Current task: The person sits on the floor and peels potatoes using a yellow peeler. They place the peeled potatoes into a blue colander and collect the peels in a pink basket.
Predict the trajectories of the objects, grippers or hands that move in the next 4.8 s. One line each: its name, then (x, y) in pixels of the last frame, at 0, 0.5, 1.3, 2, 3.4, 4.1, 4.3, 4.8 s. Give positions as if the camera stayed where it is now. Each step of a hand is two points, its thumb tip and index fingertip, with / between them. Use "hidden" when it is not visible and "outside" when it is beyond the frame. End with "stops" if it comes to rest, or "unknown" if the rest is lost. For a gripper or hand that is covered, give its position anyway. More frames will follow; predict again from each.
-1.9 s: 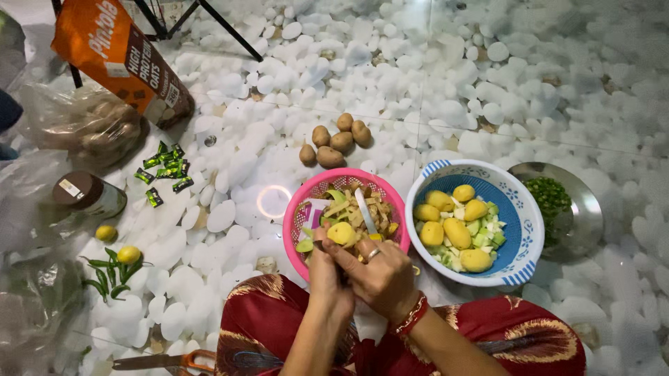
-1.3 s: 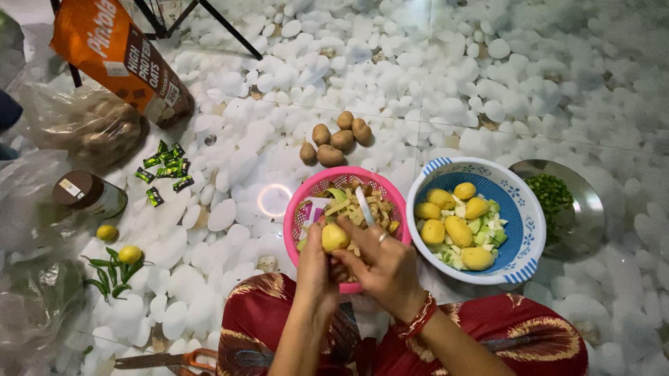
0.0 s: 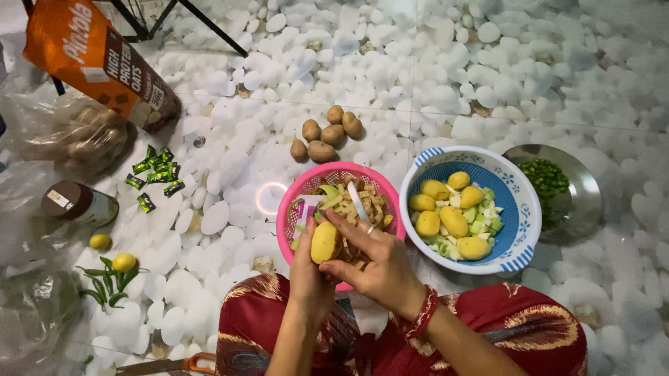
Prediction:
yellow-handled peeler: (355, 237) (368, 259) (372, 227) (366, 229) (370, 255) (362, 236) (359, 237) (379, 251)
peeled yellow potato: (325, 241) (330, 234) (344, 223) (341, 238) (333, 234) stops
left hand: (307, 224)/(339, 218) (301, 222)/(341, 222) (310, 221)/(324, 208) (330, 218)/(342, 221) (308, 222)/(334, 219) (306, 228)/(329, 224) (305, 222)/(328, 221) (314, 217)/(332, 223)
right hand: (321, 272)/(328, 209) (328, 271)/(306, 257) (348, 222)/(353, 195) (348, 230)/(344, 201) (333, 258)/(314, 233) (333, 252)/(336, 207) (333, 252)/(333, 207) (340, 252)/(322, 232)

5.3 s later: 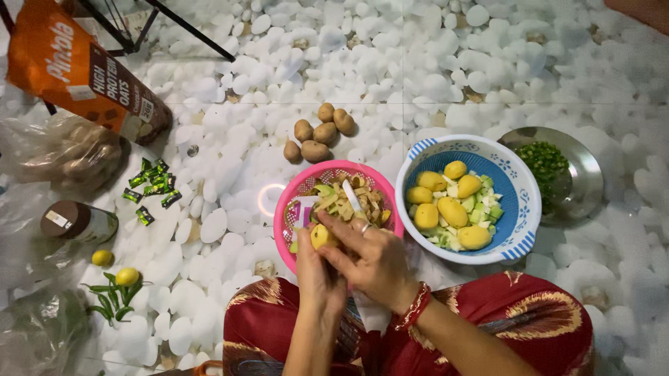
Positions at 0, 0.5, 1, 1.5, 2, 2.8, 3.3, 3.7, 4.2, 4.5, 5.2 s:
yellow-handled peeler: (355, 234) (363, 252) (358, 238) (358, 257) (356, 243) (385, 243) (392, 245) (401, 249) (391, 253) (373, 237) (380, 233)
peeled yellow potato: (322, 238) (325, 235) (311, 246) (326, 238) (345, 232) (345, 226) (349, 224) (354, 227) (347, 228) (353, 233) (359, 234)
left hand: (299, 229)/(329, 216) (298, 227)/(325, 216) (289, 224)/(311, 226) (296, 226)/(320, 221) (318, 222)/(342, 218) (323, 210)/(343, 207) (329, 211)/(346, 209) (338, 212)/(349, 226) (326, 211)/(346, 217) (332, 213)/(353, 212) (348, 211)/(363, 213)
right hand: (322, 251)/(320, 211) (331, 256)/(303, 240) (318, 263)/(320, 213) (326, 262)/(302, 234) (336, 251)/(316, 226) (382, 252)/(346, 225) (380, 251)/(351, 228) (381, 252)/(356, 230) (363, 250)/(353, 233) (359, 239)/(350, 223) (362, 228)/(356, 209)

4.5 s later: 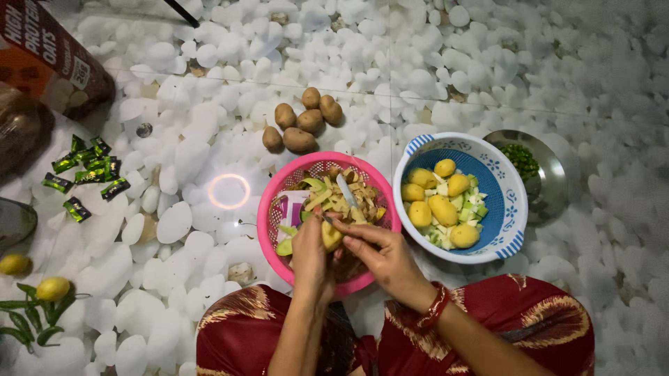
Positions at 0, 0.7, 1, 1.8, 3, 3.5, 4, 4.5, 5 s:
yellow-handled peeler: (361, 239) (369, 235) (367, 237) (368, 230) (345, 256) (342, 249) (344, 252) (327, 251) (349, 219)
peeled yellow potato: (330, 234) (337, 236) (327, 234) (320, 253) (428, 229) stops
small oval potato: (272, 138) (272, 138) (272, 138) (272, 138) (272, 138) (272, 138) (272, 138) (272, 138) (252, 147)
left hand: (312, 214)/(333, 213) (332, 212)/(345, 213) (298, 206)/(337, 212) (322, 211)/(313, 191) (315, 247)/(314, 238) (318, 241)/(302, 232) (281, 217)/(268, 209) (258, 179)/(249, 178) (249, 135)/(225, 138)
right hand: (347, 242)/(335, 224) (351, 230)/(342, 210) (348, 237)/(340, 217) (348, 224)/(353, 202) (336, 262)/(336, 195) (331, 252)/(337, 188) (333, 254)/(340, 188) (315, 256)/(306, 233) (339, 227)/(335, 194)

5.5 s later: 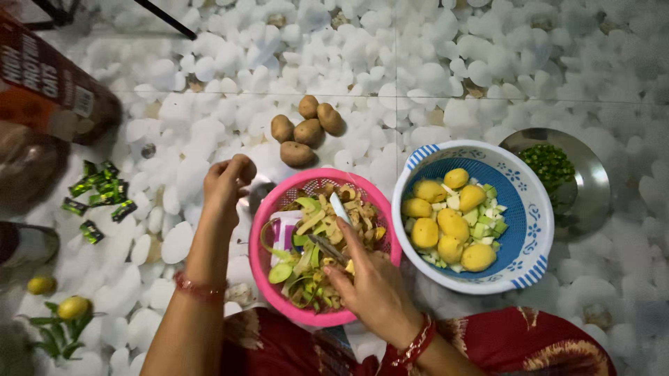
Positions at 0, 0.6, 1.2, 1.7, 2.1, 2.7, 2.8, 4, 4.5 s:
yellow-handled peeler: (348, 265) (328, 280) (347, 293) (351, 288) (360, 307) (363, 314) stops
small oval potato: (244, 170) (272, 272) (304, 287) (301, 288) (307, 278) stops
left hand: (243, 157)/(247, 167) (253, 249)/(277, 249) (280, 267)/(310, 250) (283, 265)/(320, 251) (281, 261)/(315, 250) (276, 258)/(318, 254) (278, 259)/(320, 254) (271, 266)/(323, 257) (276, 264)/(312, 253)
right hand: (330, 271)/(340, 219) (311, 288)/(291, 249) (300, 341)/(295, 271) (302, 326)/(296, 278) (311, 316)/(270, 308) (313, 323)/(274, 323) (304, 323)/(273, 316) (314, 329)/(279, 322) (312, 321)/(271, 315)

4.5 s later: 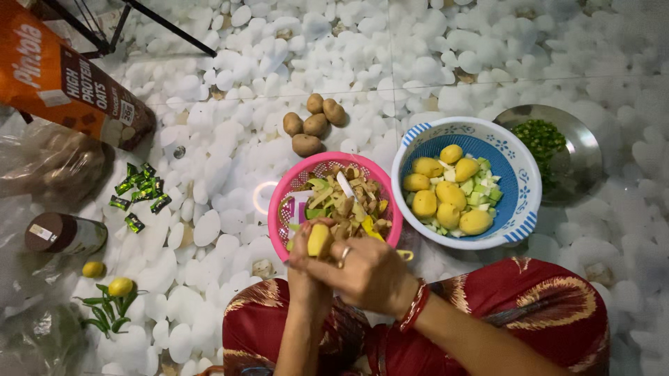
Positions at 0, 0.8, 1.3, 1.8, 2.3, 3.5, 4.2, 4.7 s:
yellow-handled peeler: (364, 257) (367, 257) (363, 243) (353, 235) (353, 235) (368, 249) (358, 239) (362, 221)
small oval potato: (320, 240) (319, 239) (318, 243) (317, 245) (312, 241) (324, 232) (318, 242) (340, 237)
left hand: (293, 227)/(324, 221) (294, 223)/(325, 218) (300, 226)/(322, 222) (300, 226)/(330, 216) (293, 221)/(308, 228) (296, 225)/(315, 218) (298, 227)/(321, 217) (316, 225)/(332, 216)
right hand: (324, 266)/(288, 254) (327, 270)/(295, 258) (320, 268)/(308, 231) (313, 272)/(310, 215) (325, 247)/(319, 206) (323, 250)/(299, 235) (317, 255)/(310, 220) (341, 216)/(332, 185)

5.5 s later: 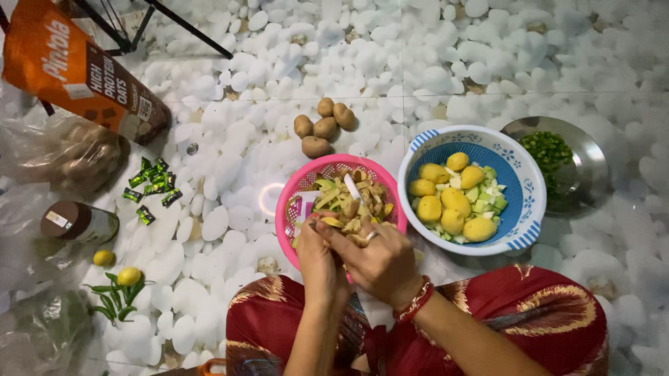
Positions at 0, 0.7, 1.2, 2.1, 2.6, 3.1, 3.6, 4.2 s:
yellow-handled peeler: (368, 243) (368, 242) (368, 249) (362, 243) stops
small oval potato: (331, 225) (327, 238) (329, 230) (462, 181) stops
left hand: (310, 216)/(333, 217) (316, 221)/(343, 218) (318, 224)/(342, 213) (380, 188)/(381, 178) (341, 232)/(327, 221) (337, 229)/(331, 227) (340, 236)/(334, 238) (342, 236)/(338, 223)
right hand: (340, 244)/(316, 221) (329, 243)/(320, 219) (331, 250)/(305, 233) (341, 247)/(337, 213) (350, 244)/(345, 190) (356, 246)/(342, 193) (355, 242)/(341, 191) (361, 250)/(347, 196)

